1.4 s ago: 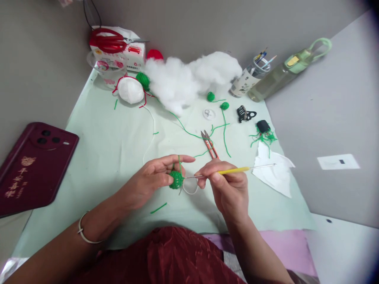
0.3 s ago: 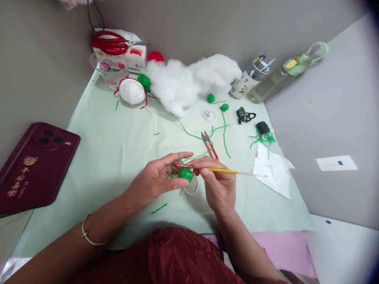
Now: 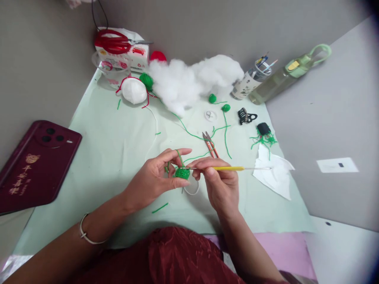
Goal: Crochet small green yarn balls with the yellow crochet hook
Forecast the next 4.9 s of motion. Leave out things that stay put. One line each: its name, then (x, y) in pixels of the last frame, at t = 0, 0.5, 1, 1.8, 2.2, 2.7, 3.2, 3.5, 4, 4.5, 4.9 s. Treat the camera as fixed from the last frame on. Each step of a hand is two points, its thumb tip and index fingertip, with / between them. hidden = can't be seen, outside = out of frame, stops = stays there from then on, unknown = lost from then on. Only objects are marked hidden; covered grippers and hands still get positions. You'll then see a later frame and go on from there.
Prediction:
yellow crochet hook: (227, 169) (232, 170) (229, 169) (212, 221) (209, 219) (242, 196) (244, 172) (238, 175) (231, 169) (236, 174) (230, 186)
green crocheted ball: (182, 174) (180, 175) (179, 173) (181, 169) (188, 176) (182, 172) (182, 177) (191, 179) (184, 177) stops
left hand: (192, 181)/(191, 150) (191, 182)/(192, 153) (189, 178)/(190, 153) (185, 170)/(189, 151) (192, 174)/(198, 157) (192, 177)/(190, 147) (184, 164)/(199, 159) (193, 180)/(199, 156) (194, 184)/(194, 155) (191, 184)/(194, 156) (192, 183)/(194, 159)
right hand: (206, 168)/(199, 168) (210, 172)/(200, 176) (202, 171)/(191, 176) (191, 182)/(178, 181) (190, 190)/(180, 188) (209, 181)/(202, 177) (222, 172)/(215, 173) (215, 174)/(208, 174) (209, 170)/(202, 171) (208, 175)/(198, 180) (199, 185)/(188, 186)

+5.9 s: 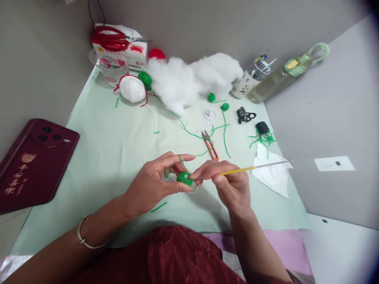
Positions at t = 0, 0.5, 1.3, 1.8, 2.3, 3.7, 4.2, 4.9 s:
yellow crochet hook: (237, 171) (233, 176) (238, 180) (214, 228) (221, 226) (220, 205) (233, 178) (233, 175)
green crocheted ball: (185, 179) (182, 179) (186, 180) (183, 176) (185, 173) (181, 167) stops
left hand: (196, 188)/(195, 158) (192, 185)/(194, 159) (196, 187)/(197, 158) (192, 179)/(193, 154) (189, 175)/(193, 155) (185, 169)/(183, 149) (182, 169)/(183, 151) (185, 168)/(184, 143)
right hand: (214, 175)/(204, 181) (204, 180)/(195, 185) (209, 182)/(200, 188) (191, 189)/(184, 189) (198, 185)/(188, 185) (195, 179)/(187, 174) (203, 168)/(194, 167) (205, 169)/(196, 167)

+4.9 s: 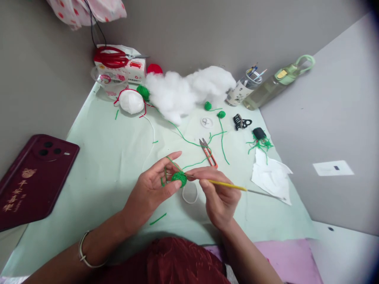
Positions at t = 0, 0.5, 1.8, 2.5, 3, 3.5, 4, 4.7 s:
yellow crochet hook: (230, 186) (221, 167) (234, 184) (234, 199) (230, 175) (226, 173) (228, 176) (229, 178)
green crocheted ball: (179, 179) (180, 184) (180, 179) (179, 183) (185, 191) (183, 185) (181, 185) (179, 183)
left hand: (183, 179)/(182, 154) (183, 182)/(188, 161) (182, 183)/(183, 155) (182, 181)/(187, 158) (185, 185)/(196, 168) (191, 191)/(191, 169) (188, 192)/(190, 167) (186, 189)/(188, 165)
right hand: (202, 180)/(193, 179) (207, 170)/(199, 175) (204, 180)/(194, 182) (202, 186)/(194, 182) (212, 178)/(204, 181) (209, 175)/(200, 179) (208, 182)/(200, 187) (204, 180)/(195, 184)

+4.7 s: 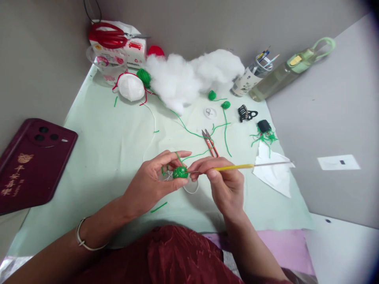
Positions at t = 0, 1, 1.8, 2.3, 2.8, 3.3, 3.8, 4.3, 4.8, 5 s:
yellow crochet hook: (235, 167) (214, 219) (234, 216) (215, 222) (239, 219) (245, 185) (239, 172) (236, 170) (233, 176) (228, 175)
green crocheted ball: (181, 173) (180, 170) (182, 174) (187, 177) (185, 176) (181, 176) (183, 178) (178, 179) (190, 177) (189, 179)
left hand: (188, 178)/(190, 155) (187, 173)/(188, 151) (193, 182)/(188, 147) (197, 185)/(190, 150) (195, 184)/(194, 150) (184, 168)/(197, 155) (186, 173)/(198, 159) (182, 167)/(201, 164) (195, 183)/(197, 155) (194, 182)/(196, 155)
right hand: (208, 169)/(198, 173) (193, 181)/(180, 179) (205, 192)/(196, 181) (200, 185)/(190, 178) (209, 191)/(203, 185) (212, 180)/(208, 178) (217, 172)/(211, 172) (217, 169)/(211, 171) (209, 173)/(201, 172) (205, 174)/(199, 171)

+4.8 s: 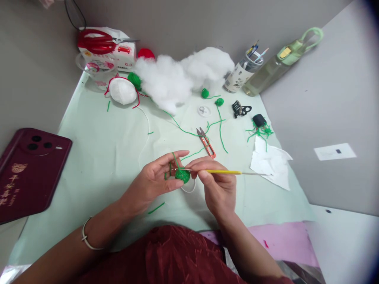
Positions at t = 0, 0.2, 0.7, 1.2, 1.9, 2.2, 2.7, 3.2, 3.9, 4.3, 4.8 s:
yellow crochet hook: (223, 172) (218, 172) (229, 162) (234, 166) (222, 178) (219, 182) (219, 174) (223, 172) (222, 164) (230, 163) (228, 174)
left hand: (187, 181)/(188, 153) (187, 181)/(188, 154) (185, 171)/(190, 163) (182, 169)/(187, 165) (186, 181)/(186, 149) (187, 187)/(181, 141) (188, 182)/(175, 140) (183, 180)/(184, 145) (185, 178)/(183, 146) (183, 176)/(182, 146) (184, 177)/(187, 149)
right hand: (199, 171)/(192, 170) (196, 172)/(189, 170) (206, 160)/(201, 159) (210, 164)/(204, 163) (194, 176)/(188, 172) (190, 179)/(185, 175) (195, 174)/(191, 172) (199, 172)/(197, 171) (204, 165)/(198, 166) (207, 166)/(199, 168) (204, 173)/(195, 174)

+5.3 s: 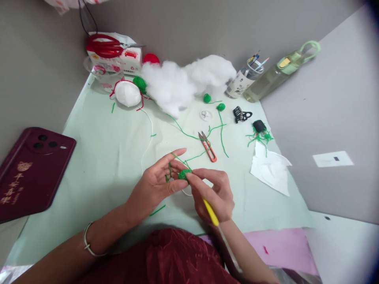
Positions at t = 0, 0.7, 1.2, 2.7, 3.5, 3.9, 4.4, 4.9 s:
yellow crochet hook: (211, 213) (238, 197) (229, 177) (198, 202) (212, 171) (230, 164) (220, 164) (229, 166)
green crocheted ball: (184, 175) (181, 177) (186, 177) (182, 173) (176, 176) (169, 177) (174, 180) (169, 176)
left hand: (189, 179)/(186, 151) (183, 177)/(189, 154) (185, 174)/(194, 160) (183, 168)/(185, 151) (182, 167)/(183, 149) (179, 163)/(184, 151) (180, 165)/(181, 146) (178, 158)/(181, 147)
right hand: (192, 184)/(188, 176) (206, 184)/(199, 180) (204, 171)/(198, 171) (189, 174)/(178, 168) (189, 167)/(180, 165) (202, 165)/(191, 166) (198, 161)/(188, 164) (196, 163)/(186, 162)

